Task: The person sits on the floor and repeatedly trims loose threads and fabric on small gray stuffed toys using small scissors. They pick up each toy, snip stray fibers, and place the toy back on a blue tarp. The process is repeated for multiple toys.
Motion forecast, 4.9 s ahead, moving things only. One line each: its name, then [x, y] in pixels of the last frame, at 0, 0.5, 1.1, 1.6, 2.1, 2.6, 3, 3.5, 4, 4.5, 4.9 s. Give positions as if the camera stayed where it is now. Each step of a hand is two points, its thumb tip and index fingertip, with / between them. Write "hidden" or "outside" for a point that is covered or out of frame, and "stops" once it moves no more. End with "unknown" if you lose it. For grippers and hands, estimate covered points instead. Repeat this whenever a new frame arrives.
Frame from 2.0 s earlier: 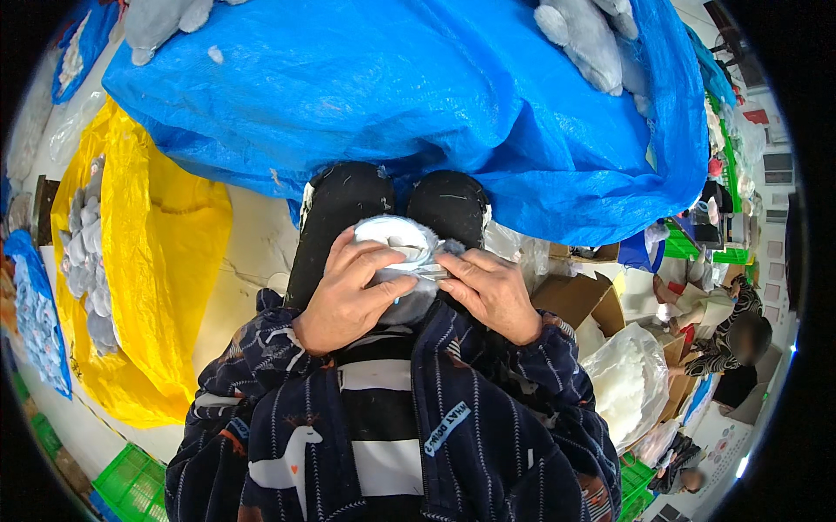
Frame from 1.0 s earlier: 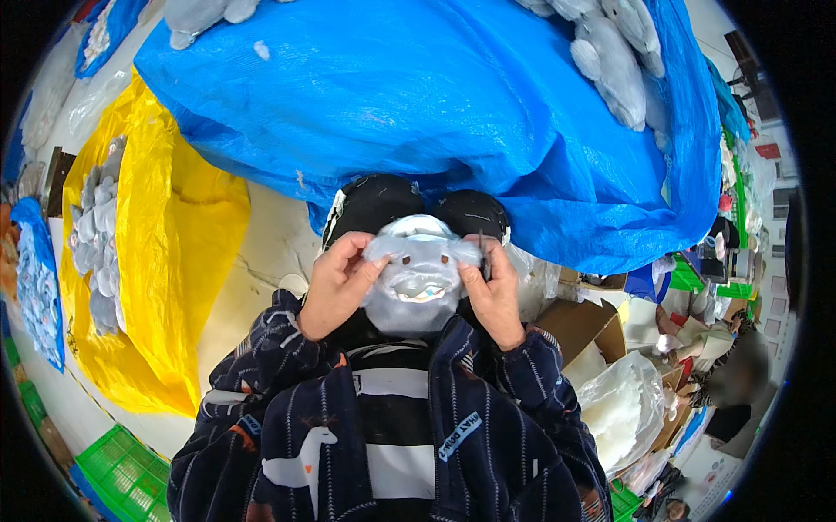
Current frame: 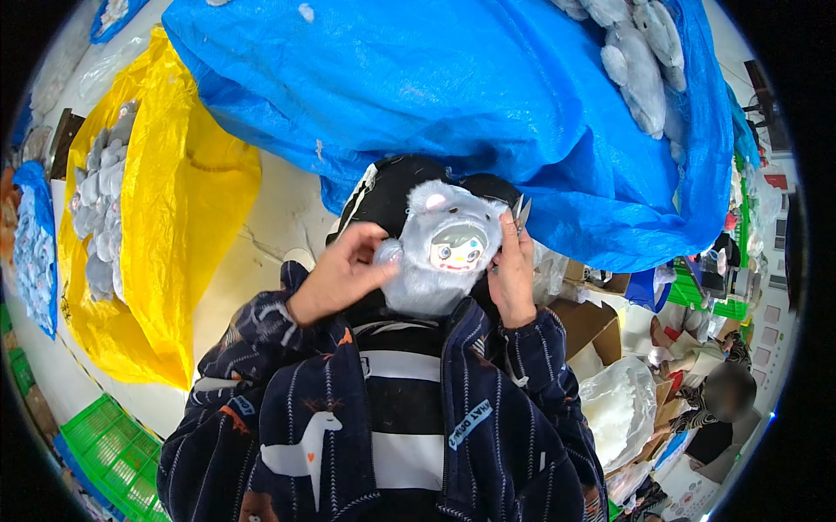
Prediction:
gray plush bear toy: [438, 251] [422, 241] [418, 237] [418, 238] [416, 241] [420, 239] [420, 239] [424, 242] [422, 242] [419, 237] [418, 234]
small thread scissors: [520, 217] [422, 249] [413, 248] [408, 240] [413, 239] [442, 233] [417, 255] [449, 248] [465, 234] [479, 222] [484, 238]
left hand: [390, 259]/[387, 243] [382, 256]/[396, 247] [385, 256]/[397, 250] [392, 261]/[405, 251] [398, 257]/[407, 256] [397, 257]/[408, 255] [395, 262]/[402, 256] [386, 254]/[394, 253] [367, 245]/[379, 238] [398, 254]/[402, 220] [400, 248]/[404, 222]
right hand: [506, 214]/[495, 208] [422, 262]/[428, 227] [412, 258]/[415, 224] [410, 256]/[407, 226] [401, 256]/[398, 225] [415, 237]/[415, 244] [398, 246]/[405, 241] [433, 268]/[434, 273] [412, 311]/[424, 317] [457, 225]/[462, 207] [464, 235]/[471, 222]

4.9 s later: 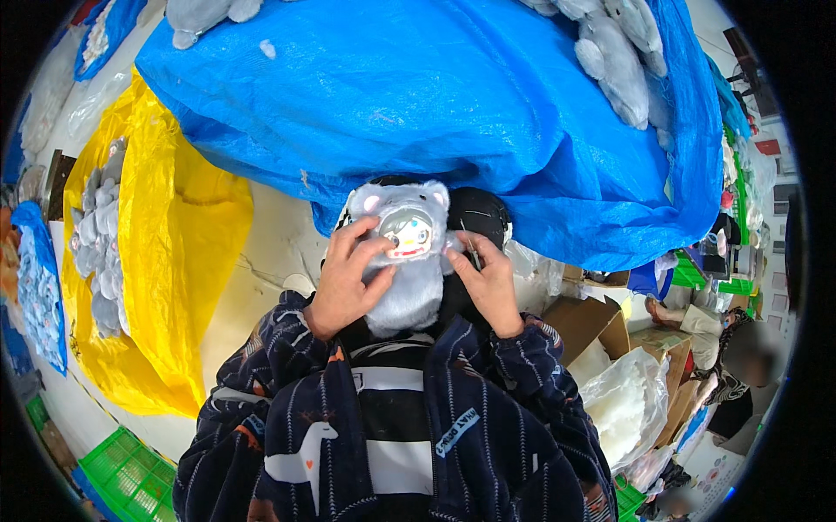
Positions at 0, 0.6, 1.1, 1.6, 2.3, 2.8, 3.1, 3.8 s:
gray plush bear toy: [405, 256] [378, 243] [361, 242] [363, 242] [363, 239] [362, 236] [362, 235] [368, 232]
small thread scissors: [472, 252] [460, 245] [442, 260] [436, 254] [429, 249] [444, 233] [425, 243] [432, 239]
left hand: [389, 271]/[388, 246] [414, 280]/[416, 246] [404, 266]/[398, 246] [407, 264]/[402, 246] [406, 267]/[402, 245] [406, 262]/[401, 239] [405, 259]/[402, 241] [413, 257]/[406, 245]
right hand: [451, 251]/[457, 237] [438, 267]/[432, 253] [437, 272]/[448, 247] [436, 265]/[444, 242] [417, 247]/[425, 235] [428, 238]/[438, 225] [414, 246]/[422, 237] [424, 240]/[431, 235]

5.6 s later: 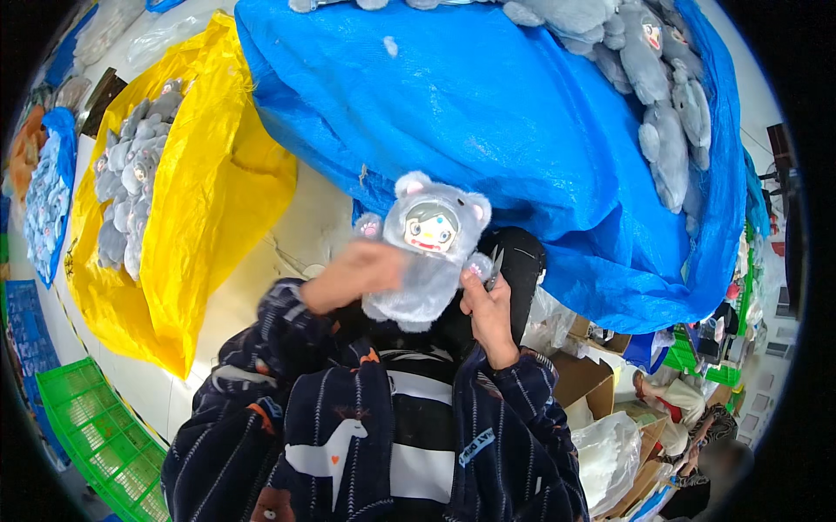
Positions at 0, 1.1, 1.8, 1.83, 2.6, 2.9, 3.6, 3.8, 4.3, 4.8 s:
gray plush bear toy: [425, 252] [431, 250] [459, 284] [458, 288] [438, 350] [466, 306] [448, 289] [443, 288] [474, 268] [449, 282]
small thread scissors: [495, 269] [475, 303] [544, 282] [536, 281] [502, 306] [552, 289] [527, 300] [527, 313] [494, 303] [507, 306]
left hand: [398, 262]/[397, 283] [411, 311]/[416, 301] [430, 297]/[437, 267] [430, 300]/[438, 266] [441, 296]/[455, 311] [433, 334]/[440, 273] [403, 281]/[413, 277] [393, 286]/[390, 287] [384, 264]/[386, 235] [419, 293]/[423, 263]
right hand: [465, 267]/[466, 269] [444, 311]/[441, 302] [516, 282]/[520, 260] [512, 280]/[515, 260] [483, 304]/[471, 316] [534, 278]/[523, 278] [490, 300]/[493, 294] [490, 304]/[499, 299] [472, 298]/[489, 286] [481, 300]/[480, 292]

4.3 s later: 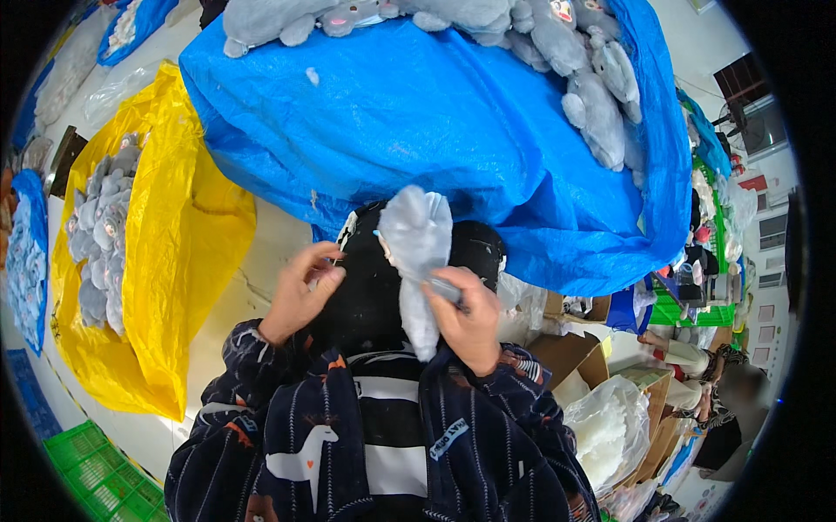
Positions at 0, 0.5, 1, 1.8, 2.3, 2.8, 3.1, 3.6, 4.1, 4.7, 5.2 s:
gray plush bear toy: [418, 261] [403, 282] [411, 290] [419, 324] [415, 333] [449, 285] [443, 292] [445, 301] [445, 301] [463, 300] [466, 312]
small thread scissors: [444, 290] [460, 292] [430, 287] [486, 327] [471, 339] [433, 321] [446, 322] [447, 324] [449, 323] [477, 328] [474, 354]
left hand: [339, 275]/[336, 248] [377, 297]/[376, 269] [389, 311]/[388, 286] [394, 309]/[425, 249] [396, 346]/[414, 299] [432, 312]/[434, 262] [439, 312]/[439, 270] [437, 314]/[445, 284] [434, 318]/[441, 290] [441, 328]/[445, 309] [441, 347]/[447, 330]
right hand: [423, 289]/[435, 274] [433, 291]/[432, 283] [420, 295]/[417, 263] [448, 321]/[449, 311] [449, 349]/[435, 331] [445, 321]/[437, 294] [450, 316]/[446, 293] [451, 325]/[447, 296] [455, 319]/[445, 301] [468, 328]/[476, 318] [473, 349]/[480, 336]

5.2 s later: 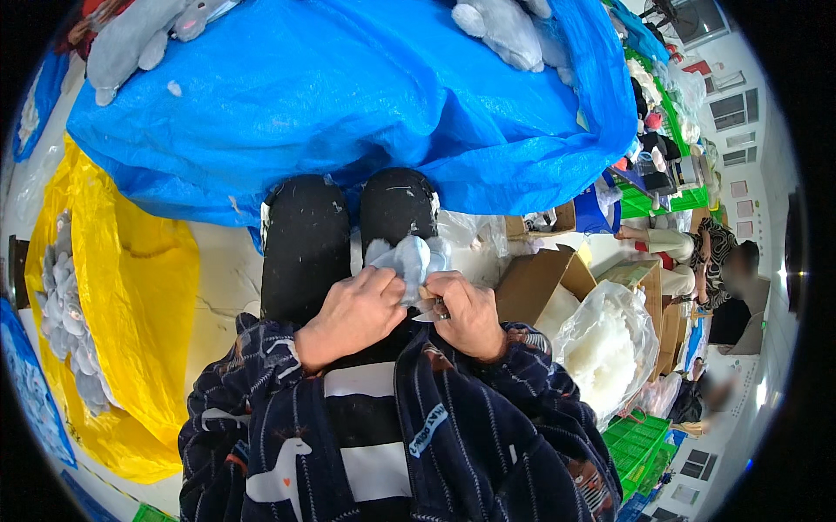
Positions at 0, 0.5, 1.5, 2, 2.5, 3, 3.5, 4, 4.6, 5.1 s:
gray plush bear toy: [409, 268] [411, 268] [385, 286] [400, 287] [342, 265] hidden hidden hidden hidden hidden
gray plush bear toy: [502, 29] [502, 29] [502, 29] [502, 29] [502, 29] [500, 18] [388, 231] [377, 267] [369, 261] [368, 263]
small thread scissors: [432, 309] [416, 320] [430, 285] [439, 229] [346, 309] [385, 284] [419, 262] [447, 244] [401, 284] [383, 303]
left hand: [397, 312]/[396, 293] [396, 299]/[408, 269] [359, 319]/[371, 293] [374, 319]/[382, 296] [325, 307]/[316, 271] [109, 293]/[106, 282] [347, 263]/[341, 233] [360, 300]/[346, 252] [356, 274]/[347, 243] [347, 254]/[349, 244]
right hand: [431, 303]/[431, 289] [417, 307]/[419, 295] [406, 285]/[416, 276] [418, 246]/[424, 251] [339, 305]/[330, 293] [508, 48]/[515, 28] [427, 252]/[424, 229] [415, 255]/[417, 235] [377, 292]/[373, 280] [363, 302]/[351, 286]

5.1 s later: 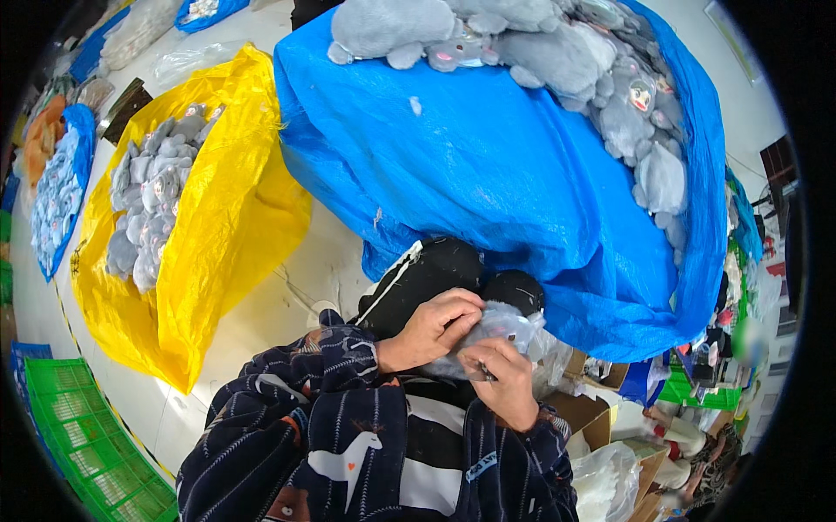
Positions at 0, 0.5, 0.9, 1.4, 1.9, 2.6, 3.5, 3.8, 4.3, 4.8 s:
gray plush bear toy: [494, 337] [491, 336] [493, 333] [487, 330] [502, 342] [512, 367] [492, 383] [470, 376] stops
small thread scissors: [482, 371] [490, 340] [488, 329] [542, 344] [531, 357] [494, 391] [520, 396] [494, 391] [487, 391] [497, 392]
left hand: [475, 320]/[478, 314] [466, 312]/[471, 320] [468, 320]/[467, 331] [454, 328]/[458, 298] [453, 347]/[474, 320] [458, 377]/[482, 366] [451, 373]/[477, 364] [432, 383]/[455, 366] [462, 378]/[459, 378] [469, 376]/[463, 380]
right hand: [465, 362]/[468, 346] [485, 351]/[501, 322] [487, 348]/[503, 325] [530, 343]/[527, 335] [515, 346]/[537, 317] [497, 388]/[505, 372] [512, 397]/[515, 384] [487, 397]/[490, 380] [485, 400]/[487, 376] [487, 401]/[493, 382]

